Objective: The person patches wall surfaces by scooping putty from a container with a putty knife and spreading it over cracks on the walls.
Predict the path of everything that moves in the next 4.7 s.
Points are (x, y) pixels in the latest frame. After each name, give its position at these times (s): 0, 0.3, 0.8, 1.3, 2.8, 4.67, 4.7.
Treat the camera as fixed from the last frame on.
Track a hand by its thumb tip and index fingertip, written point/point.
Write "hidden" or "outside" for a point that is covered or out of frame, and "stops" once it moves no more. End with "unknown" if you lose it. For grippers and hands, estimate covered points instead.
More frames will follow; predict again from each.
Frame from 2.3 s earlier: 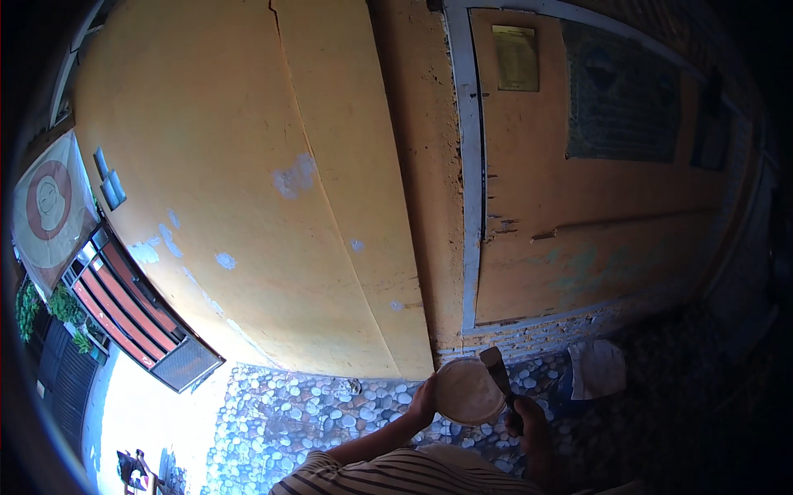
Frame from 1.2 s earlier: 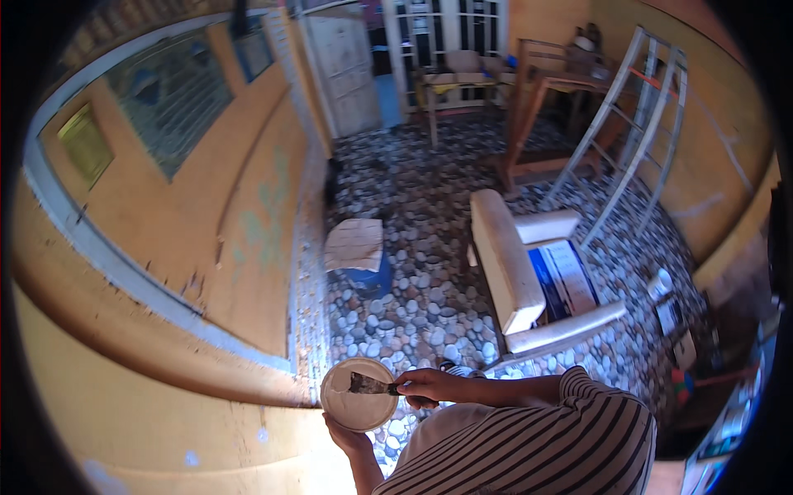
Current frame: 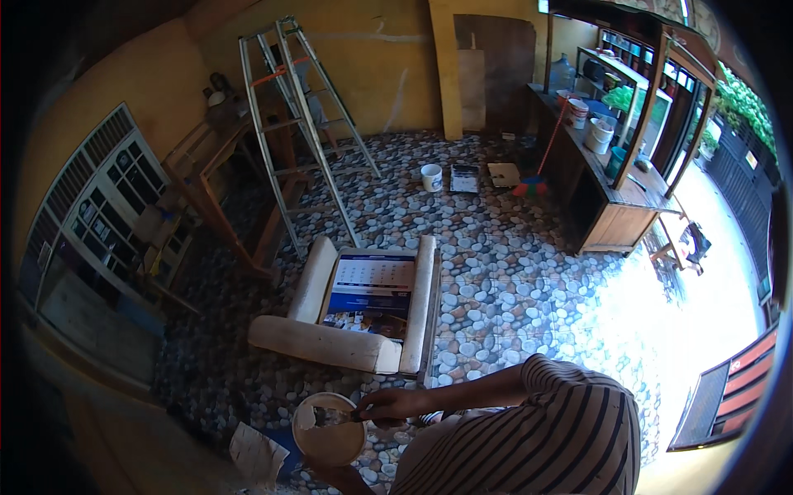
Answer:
round tub of putty: (373, 439) (374, 411) (424, 395) (490, 326) (492, 200) (403, 117) (403, 115)
putty knife with black handle: (346, 416) (412, 408) (475, 384) (560, 290) (518, 175) (415, 99) (415, 97)
right hand: (362, 415)/(358, 419) (436, 412)/(426, 410) (492, 387)/(477, 391) (577, 296)/(564, 303) (529, 176)/(525, 184) (422, 98)/(420, 103) (421, 97)/(419, 101)

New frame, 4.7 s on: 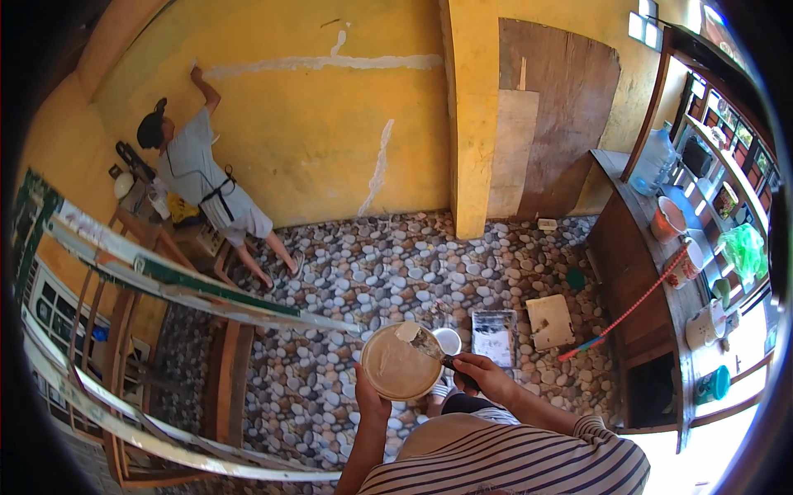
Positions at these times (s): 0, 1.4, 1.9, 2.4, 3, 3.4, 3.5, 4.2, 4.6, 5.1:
round tub of putty: (403, 361) (402, 180) (402, 162) (419, 142) (424, 127) (430, 131) stops
putty knife with black handle: (439, 354) (459, 123) (460, 32) outside outside outside outside outside (465, 3) (465, 11)
left hand: (357, 365)/(378, 353) (380, 168)/(397, 172) (381, 152)/(398, 155) (396, 133)/(410, 135) (407, 116)/(421, 121) (414, 118)/(426, 124) stops
right hand: (458, 362)/(451, 371) (463, 130)/(464, 133) (468, 40)/(467, 33) outside outside outside outside (476, 7)/(476, 2) (465, 14)/(468, 9) (463, 20)/(467, 17)

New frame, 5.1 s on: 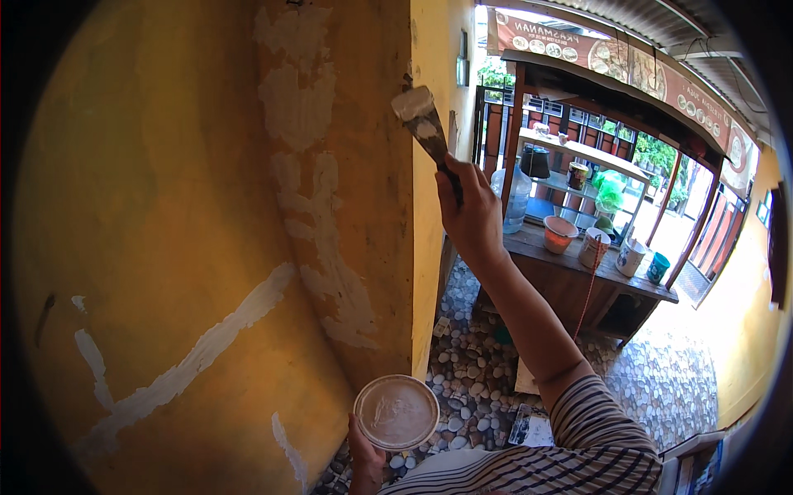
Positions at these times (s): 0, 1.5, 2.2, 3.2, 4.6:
round tub of putty: (396, 412) (396, 410) (400, 410) (401, 404) (433, 400)
putty knife with black handle: (434, 141) (467, 95) (467, 102) (431, 137) (454, 380)
left hand: (349, 414)/(367, 404) (349, 414)/(366, 403) (353, 413)/(370, 402) (354, 407)/(371, 394) (386, 385)/(405, 380)
right hand: (442, 173)/(451, 160) (500, 97)/(485, 109) (494, 98)/(494, 119) (440, 167)/(437, 170) (471, 377)/(460, 373)

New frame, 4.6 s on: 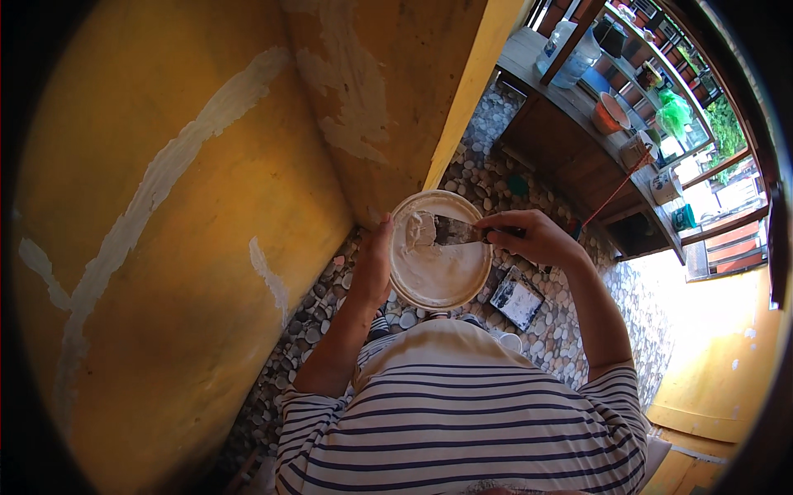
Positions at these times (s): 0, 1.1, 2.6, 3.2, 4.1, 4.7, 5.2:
round tub of putty: (437, 250) (428, 244) (421, 251) (422, 256) stops
putty knife with black handle: (471, 233) (587, 119) hidden hidden hidden hidden hidden
left hand: (383, 217)/(408, 214) (369, 216)/(400, 211) (367, 227)/(394, 222) (362, 230)/(390, 224) unknown
right hand: (493, 237)/(480, 226) (606, 159)/(600, 122) unknown

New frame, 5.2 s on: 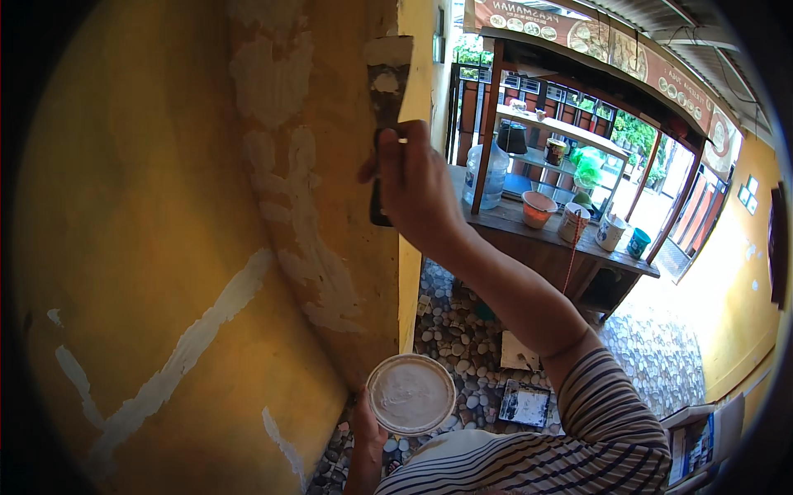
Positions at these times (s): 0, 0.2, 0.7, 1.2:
putty knife with black handle: (385, 121) (368, 99) (372, 136) (431, 130)
left hand: (362, 386)/(384, 377) (357, 390)/(379, 382) (351, 395)/(372, 388) (350, 396)/(372, 388)
right hand: (382, 138)/(393, 141) (360, 110)/(376, 116) (366, 148)/(377, 156) (441, 140)/(413, 143)

